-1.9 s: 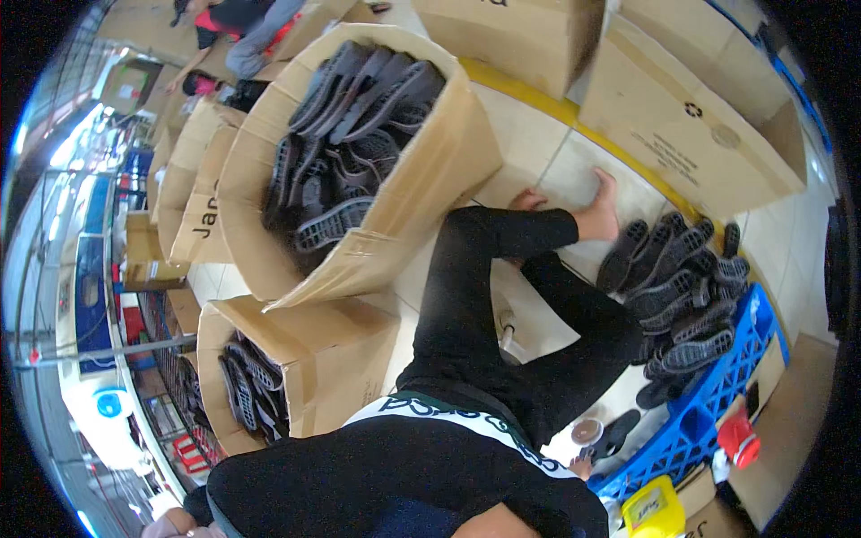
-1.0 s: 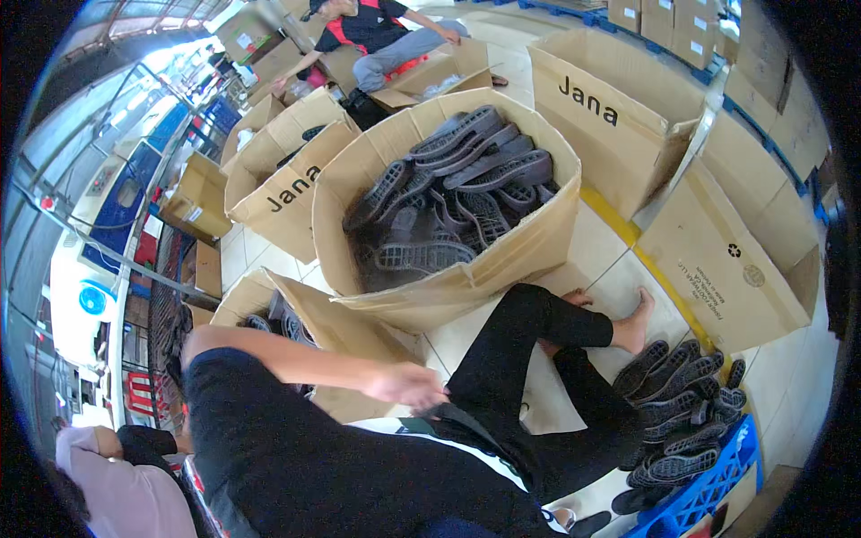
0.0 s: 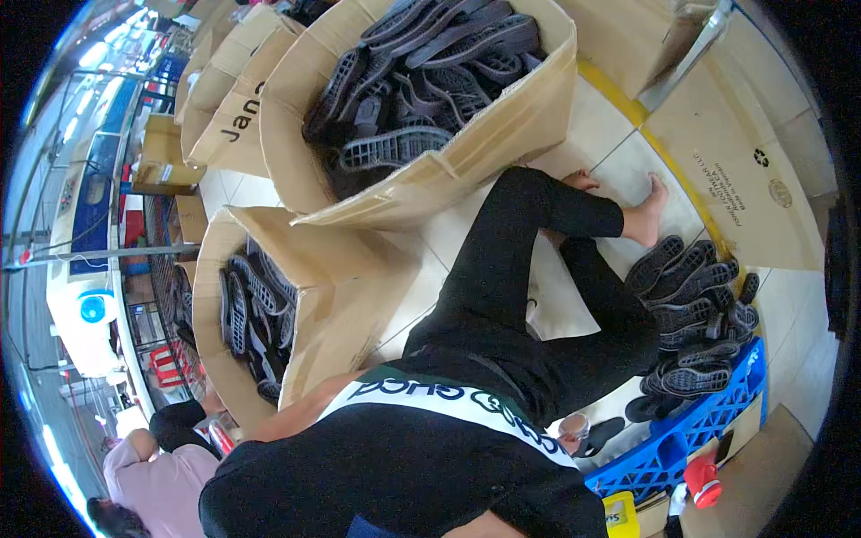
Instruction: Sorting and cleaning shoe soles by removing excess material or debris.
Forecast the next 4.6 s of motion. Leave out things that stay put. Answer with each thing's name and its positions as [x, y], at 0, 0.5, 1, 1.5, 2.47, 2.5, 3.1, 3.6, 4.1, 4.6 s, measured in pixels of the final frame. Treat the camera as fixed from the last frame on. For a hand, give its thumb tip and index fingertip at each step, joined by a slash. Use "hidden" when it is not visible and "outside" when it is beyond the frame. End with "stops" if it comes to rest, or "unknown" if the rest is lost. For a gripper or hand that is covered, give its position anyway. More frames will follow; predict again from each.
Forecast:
black rubber shoe sole: [394, 148] [394, 148] [419, 128] [650, 284] [653, 336] [652, 337] [653, 280] [635, 269] [610, 261] [628, 290]
metal clip with cotton swab: hidden hidden [587, 462] [686, 403] [701, 331] [700, 334] [609, 330] [658, 352] [671, 378] [670, 339]
left hand: [670, 191]/[668, 199] [454, 93]/[456, 101] [409, 121]/[412, 107] [598, 224]/[655, 267] [629, 308]/[649, 321] [630, 307]/[648, 321] [624, 222]/[663, 271] [624, 211]/[646, 243] [637, 259]/[622, 255] [611, 233]/[645, 282]
right hand: [587, 418]/[592, 417] [586, 461]/[585, 457] [582, 468]/[582, 462] [681, 423]/[678, 414] [705, 358]/[701, 343] [705, 358]/[700, 343] [618, 347]/[623, 343] [663, 374]/[664, 366] [674, 401]/[670, 390] [671, 361]/[678, 356]

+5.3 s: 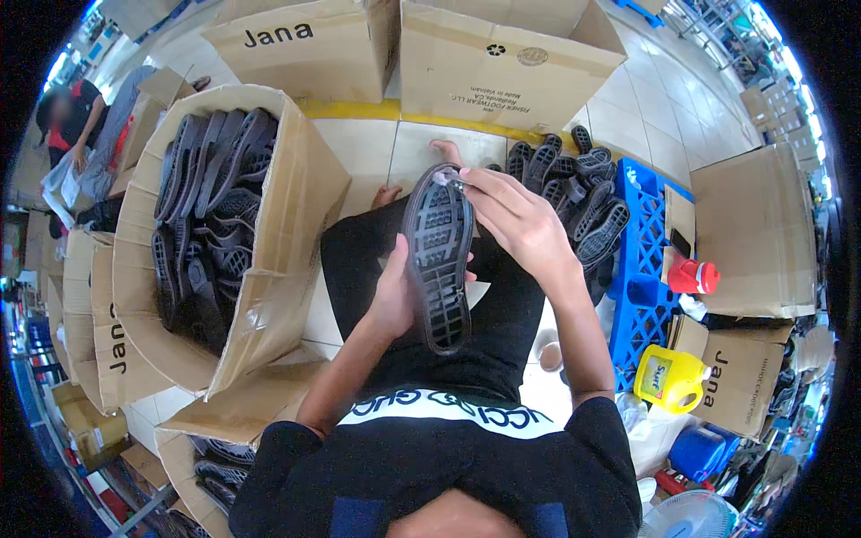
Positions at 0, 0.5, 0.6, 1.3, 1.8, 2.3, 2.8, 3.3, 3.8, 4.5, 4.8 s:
black rubber shoe sole: [440, 258] [440, 251] [439, 248] [390, 203] [404, 237] [394, 232] [408, 238] [499, 224] [543, 229] stops
metal clip with cotton swab: [455, 182] [454, 222] [454, 227] [453, 276] [438, 249] [428, 297] [442, 283] [557, 292] [552, 363] [551, 365] [554, 375]
left hand: [393, 231]/[457, 236] [404, 226]/[454, 225] [403, 224]/[452, 220] [345, 210]/[398, 181] [349, 216]/[414, 197] [346, 210]/[409, 203] [361, 208]/[422, 205] [472, 190]/[502, 196] [514, 223]/[509, 222] [359, 250]/[373, 246] [358, 250]/[373, 245]
right hand: [482, 211]/[474, 193] [474, 213]/[480, 208] [471, 226]/[476, 222] [464, 268]/[474, 275] [455, 262]/[459, 252] [455, 323]/[442, 308] [462, 307]/[456, 295] [557, 309]/[560, 306] [552, 366]/[550, 367] [556, 363]/[556, 367] [558, 379]/[557, 382]

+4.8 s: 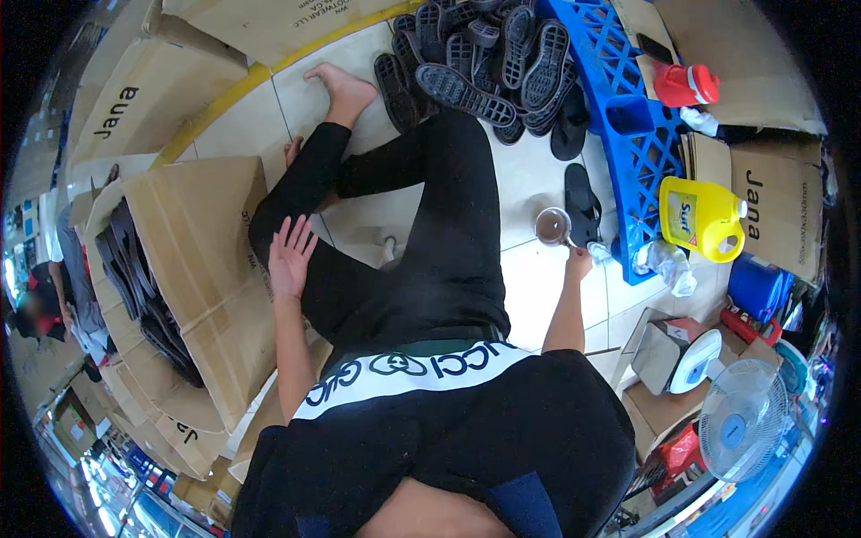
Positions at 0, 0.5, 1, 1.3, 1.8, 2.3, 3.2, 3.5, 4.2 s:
black rubber shoe sole: [179, 372] [179, 372] [179, 372] [179, 372] [216, 376] [123, 387] [318, 287] [301, 257] [285, 245]
metal clip with cotton swab: [568, 242] [572, 244] hidden hidden hidden [476, 86] [537, 131] [388, 163] [279, 168]
right hand: [573, 245]/[575, 248] [577, 246]/[580, 250] [600, 223]/[602, 226] [585, 188]/[586, 191] [590, 174]/[583, 165] [494, 108]/[484, 103] [542, 152]/[532, 147] [419, 165]/[407, 177] [296, 159]/[295, 172]

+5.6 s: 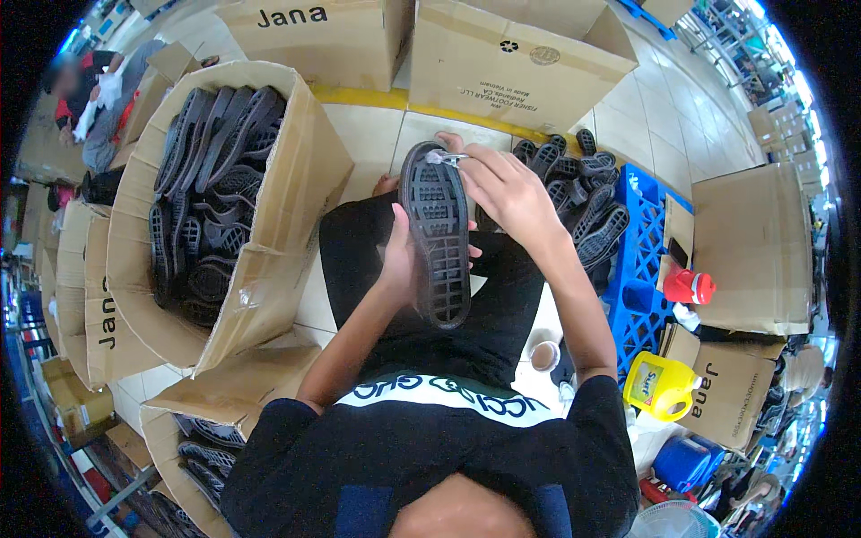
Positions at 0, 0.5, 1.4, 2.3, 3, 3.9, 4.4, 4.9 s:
black rubber shoe sole: [437, 234] [441, 236] [405, 197] [417, 209] [439, 213] [590, 220] stops
black rubber shoe sole: [161, 252] [161, 252] [161, 252] [161, 252] [161, 252] [161, 252] [161, 252] [183, 255]
metal clip with cotton swab: [447, 159] [453, 160] [439, 274] [445, 237] [456, 237] [547, 323] hidden hidden
left hand: [389, 202]/[461, 207] [403, 201]/[464, 210] [358, 174]/[426, 164] [366, 177]/[437, 173] [390, 177]/[452, 180] [550, 195]/[545, 206] [255, 170]/[284, 168] [175, 235]/[170, 226]
right hand: [472, 186]/[470, 166] [471, 187]/[469, 165] [458, 289]/[459, 280] [474, 272]/[467, 254] [473, 271]/[471, 257] [552, 333]/[547, 331] [559, 319]/[555, 312] [565, 352]/[564, 347]

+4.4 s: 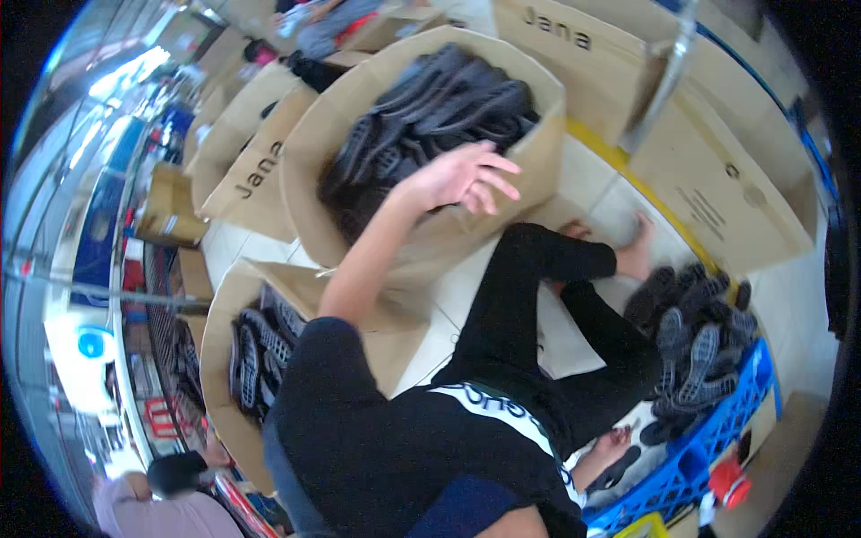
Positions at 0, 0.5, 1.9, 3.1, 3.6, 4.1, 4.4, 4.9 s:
black rubber shoe sole: [348, 157] [339, 178] [477, 312] [470, 308] [457, 303] [508, 307] [585, 310] [610, 312]
metal clip with cotton swab: hidden hidden [575, 454] [564, 464] [594, 477] [631, 427] [640, 298] [645, 267]
left hand: [473, 154]/[495, 167] [343, 158]/[341, 148] [473, 326]/[496, 336] [488, 311]/[482, 286] [465, 298]/[459, 292] [502, 289]/[519, 302] [558, 274]/[590, 296] [581, 279]/[612, 296]
right hand: [621, 423]/[621, 415] [606, 454]/[608, 449] [576, 456]/[574, 458] [564, 468]/[561, 469] [589, 476]/[585, 477] [626, 436]/[623, 431] [651, 314]/[641, 310] [657, 282]/[647, 277]

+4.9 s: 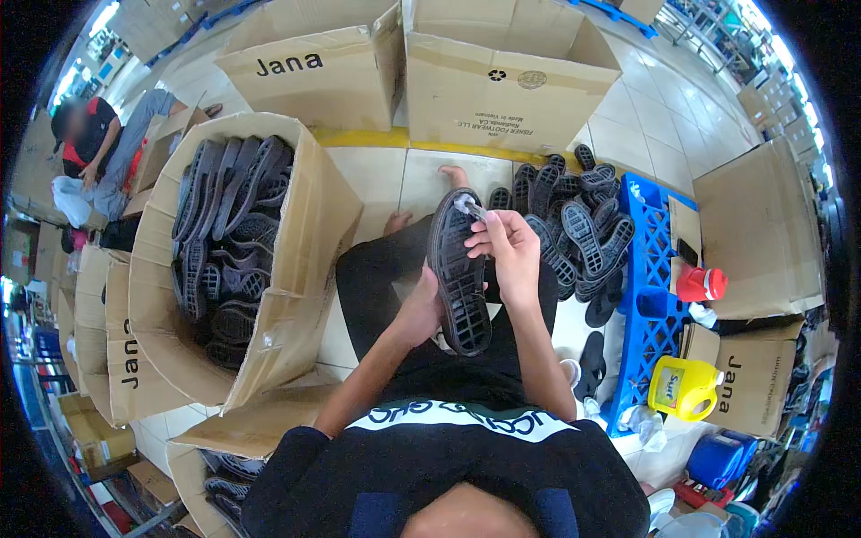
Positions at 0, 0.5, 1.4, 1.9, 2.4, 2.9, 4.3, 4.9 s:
black rubber shoe sole: [459, 272] [443, 265] [448, 260] [452, 261] [438, 249] [424, 231] [427, 242] [441, 253]
metal clip with cotton swab: [474, 210] [438, 264] [457, 189] [461, 187] [461, 259] [453, 299] [466, 311] [505, 311]
left hand: [421, 260]/[465, 253] [406, 249]/[446, 246] [410, 243]/[457, 240] [415, 242]/[460, 240] [402, 232]/[444, 220] [382, 219]/[430, 210] [386, 226]/[436, 218] [420, 225]/[451, 232]
right hand: [493, 214]/[482, 216] [456, 262]/[456, 258] [479, 209]/[478, 193] [478, 208]/[477, 195] [477, 267]/[481, 262] [477, 304]/[475, 295] [493, 327]/[479, 313] [521, 330]/[520, 317]

